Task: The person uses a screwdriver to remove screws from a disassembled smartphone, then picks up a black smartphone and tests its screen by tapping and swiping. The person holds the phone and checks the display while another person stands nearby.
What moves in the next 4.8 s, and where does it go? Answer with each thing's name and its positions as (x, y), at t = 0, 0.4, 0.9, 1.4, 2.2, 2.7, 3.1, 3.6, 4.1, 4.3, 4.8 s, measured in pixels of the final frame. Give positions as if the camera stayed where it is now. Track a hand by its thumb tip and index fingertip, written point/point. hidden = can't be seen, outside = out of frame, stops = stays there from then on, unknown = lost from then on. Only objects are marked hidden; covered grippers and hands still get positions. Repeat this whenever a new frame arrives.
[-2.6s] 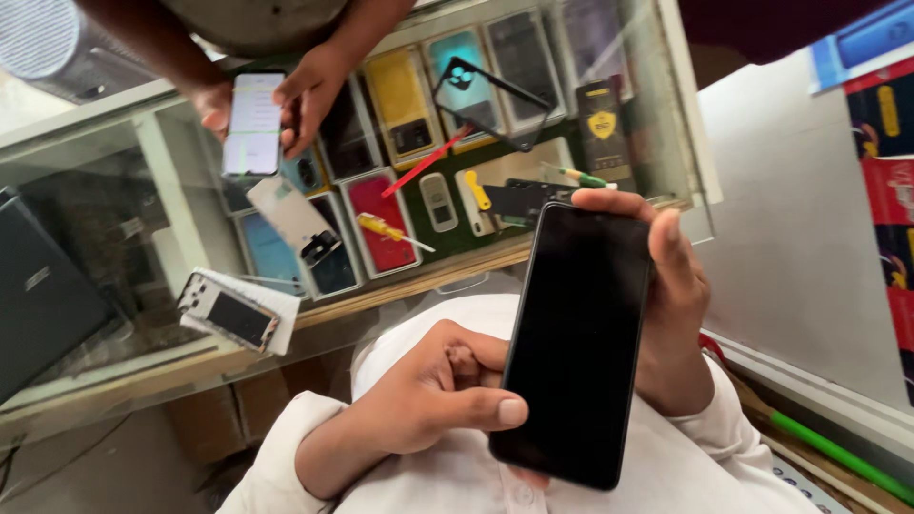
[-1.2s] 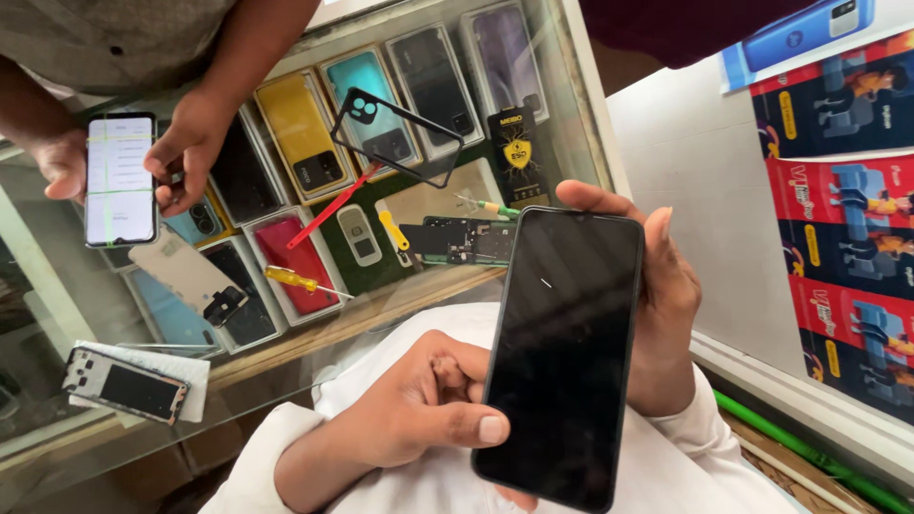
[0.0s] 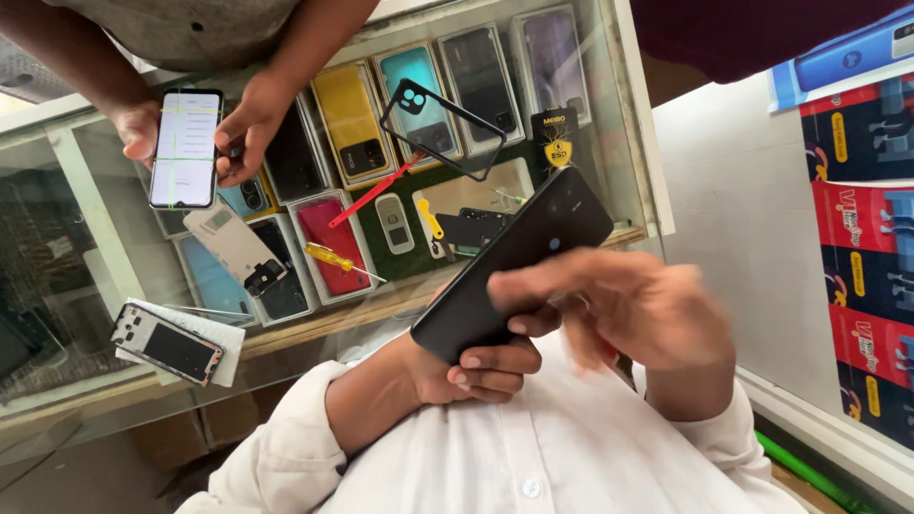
black smartphone: (514, 263) (515, 269) (559, 316) (600, 331) (592, 347) (576, 350) (578, 348) stops
left hand: (522, 272)/(506, 330) (508, 262)/(505, 334) (532, 327)/(561, 322) (537, 362)/(588, 368) (530, 379)/(580, 381) (527, 393)/(560, 383) (527, 392)/(559, 380) (532, 400)/(561, 387) (533, 406)/(560, 387) (536, 409)/(559, 390) (541, 411)/(571, 380)
right hand: (699, 278)/(551, 289) (716, 267)/(578, 303) (626, 259)/(595, 200) (634, 261)/(581, 227) (631, 279)/(578, 247) (653, 301)/(599, 243) (657, 298)/(600, 237) (657, 301)/(601, 234) (653, 299)/(596, 231) (651, 298)/(593, 233) (649, 291)/(598, 227)

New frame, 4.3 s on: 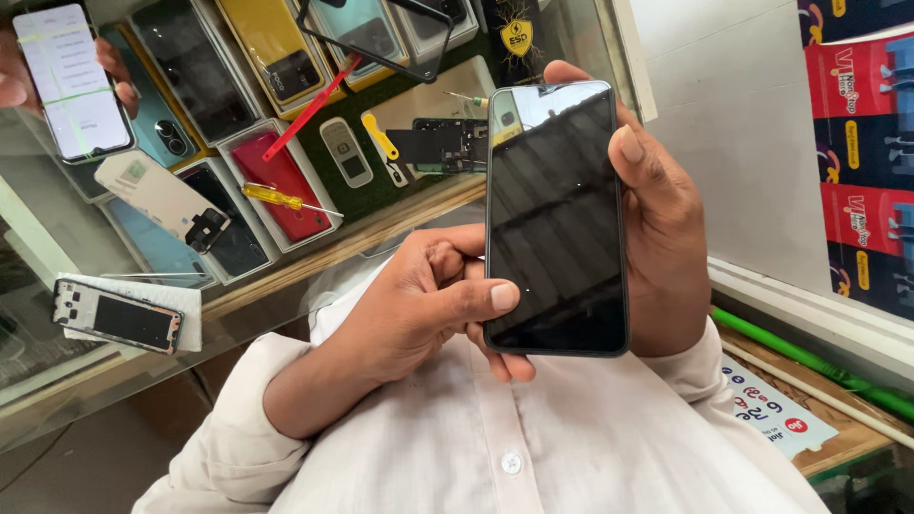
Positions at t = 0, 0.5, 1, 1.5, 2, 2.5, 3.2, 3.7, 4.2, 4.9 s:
black smartphone: (556, 220) (558, 218) (544, 202) (478, 185) (501, 208) (495, 206) (474, 193) (462, 190) (476, 193) (468, 183)
left hand: (508, 290)/(537, 272) (513, 291)/(548, 258) (522, 287)/(543, 241) (512, 272)/(522, 213) (502, 264)/(547, 225) (512, 283)/(545, 235) (509, 289)/(528, 219) (506, 285)/(506, 199) (512, 275)/(523, 217) (510, 266)/(519, 207)
right hand: (631, 129)/(557, 77) (627, 124)/(563, 71) (628, 176)/(630, 68) (569, 249)/(573, 186) (654, 226)/(583, 211) (650, 238)/(589, 223) (624, 255)/(575, 205) (616, 261)/(576, 190) (623, 260)/(576, 192) (606, 254)/(566, 179)

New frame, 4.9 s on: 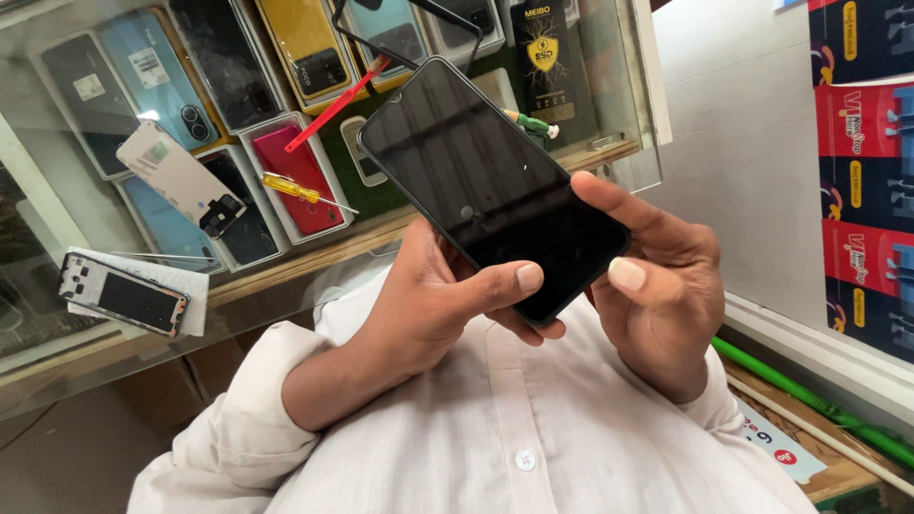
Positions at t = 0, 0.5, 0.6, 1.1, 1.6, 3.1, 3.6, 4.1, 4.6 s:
black smartphone: (494, 188) (487, 190) (488, 190) (490, 190) (491, 186) (486, 177) (528, 203) (560, 223) (548, 306)
left hand: (534, 271)/(541, 216) (531, 271)/(527, 202) (530, 270)/(527, 204) (522, 256)/(527, 206) (523, 253)/(530, 199) (531, 250)/(526, 197) (555, 292)/(554, 238) (542, 261)/(567, 258) (509, 242)/(540, 270)
right hand: (623, 269)/(589, 192) (633, 257)/(585, 193) (624, 260)/(584, 188) (630, 228)/(581, 173) (632, 232)/(584, 171) (599, 254)/(580, 170) (589, 219)/(568, 148) (619, 241)/(594, 168) (621, 294)/(607, 206)

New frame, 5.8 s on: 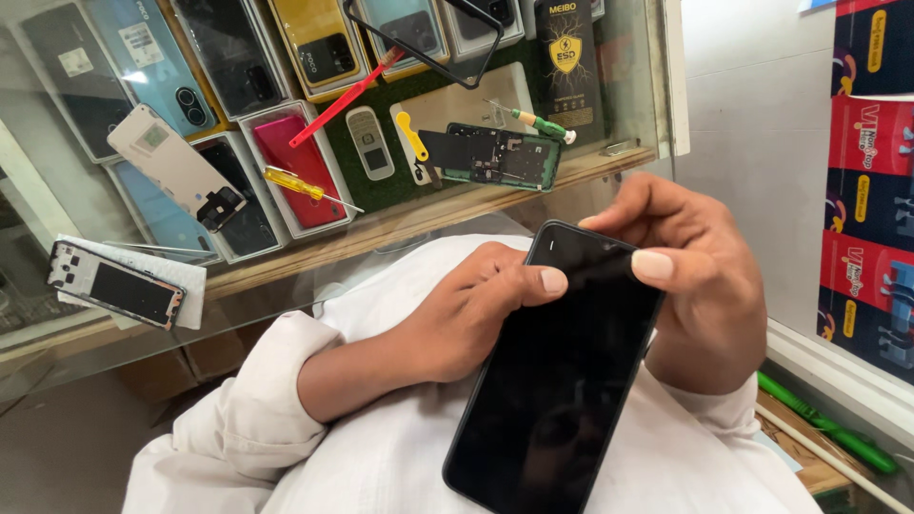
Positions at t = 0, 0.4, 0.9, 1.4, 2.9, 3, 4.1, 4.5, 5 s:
black smartphone: (554, 374) (550, 384) (545, 386) (535, 386) (533, 307) (518, 296) (496, 259) (492, 233) (464, 244)
left hand: (560, 278)/(536, 332) (557, 296)/(541, 345) (566, 296)/(527, 344) (545, 293)/(539, 316) (551, 246)/(575, 260) (542, 232)/(604, 258) (515, 192)/(576, 206) (482, 146)/(590, 153) (429, 184)/(537, 157)
right hand: (649, 255)/(605, 230) (600, 242)/(608, 240) (599, 201)/(593, 225) (589, 211)/(590, 226) (630, 213)/(585, 212) (607, 200)/(585, 202) (620, 190)/(597, 150) (696, 315)/(601, 364) (625, 251)/(467, 283)

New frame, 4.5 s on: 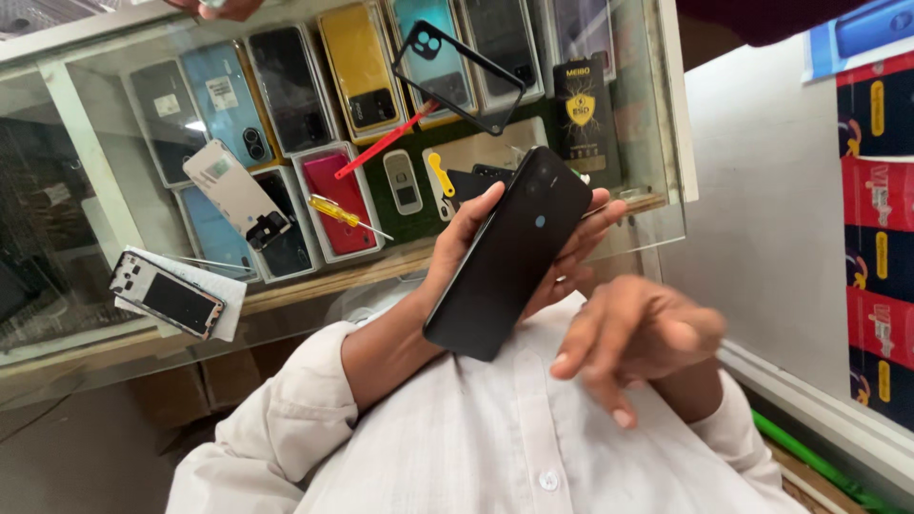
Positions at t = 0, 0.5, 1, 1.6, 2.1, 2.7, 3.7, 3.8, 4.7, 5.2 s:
black smartphone: (508, 254) (483, 263) (466, 263) (394, 266) (423, 252) (528, 210) (505, 216) (504, 226) (510, 247) (486, 239)
black-rimmed clear phone case: (458, 77) (458, 77) (458, 77) (458, 77) (458, 77) (451, 79) (488, 246) (487, 251) (519, 234) (496, 226)
left hand: (502, 176)/(599, 188) (455, 206)/(551, 189) (442, 236)/(453, 205) (371, 258)/(389, 223) (377, 276)/(413, 231) (404, 69)/(381, 58) (459, 162)/(470, 141) (468, 166)/(479, 150) (457, 189)/(478, 205) (431, 173)/(455, 189)
right hand: (696, 333)/(607, 378) (629, 272)/(484, 303) (715, 488)/(517, 427) (415, 314)/(434, 236) (410, 300)/(451, 222) (501, 249)/(570, 197) (492, 263)/(528, 173) (506, 283)/(529, 184) (593, 268)/(572, 246) (578, 251)/(550, 234)

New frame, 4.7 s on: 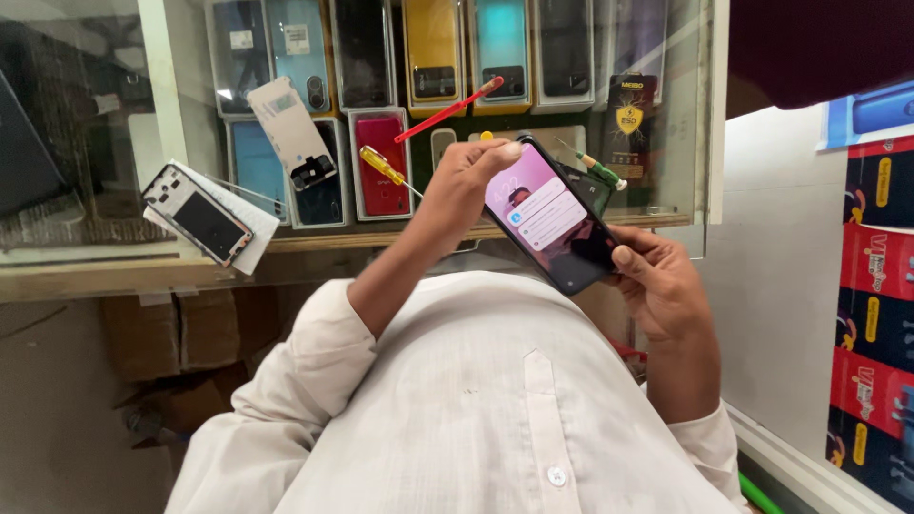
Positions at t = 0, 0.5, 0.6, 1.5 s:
black smartphone: (550, 217) (530, 203) (530, 201) (539, 161)
black-rimmed clear phone case: (553, 216) (533, 203) (533, 201) (539, 161)
left hand: (519, 144)/(530, 168) (502, 120)/(514, 146) (495, 120)/(505, 152) (467, 121)/(496, 140)
right hand: (623, 253)/(604, 232) (613, 232)/(586, 216) (612, 228)/(590, 217) (586, 204)/(581, 185)

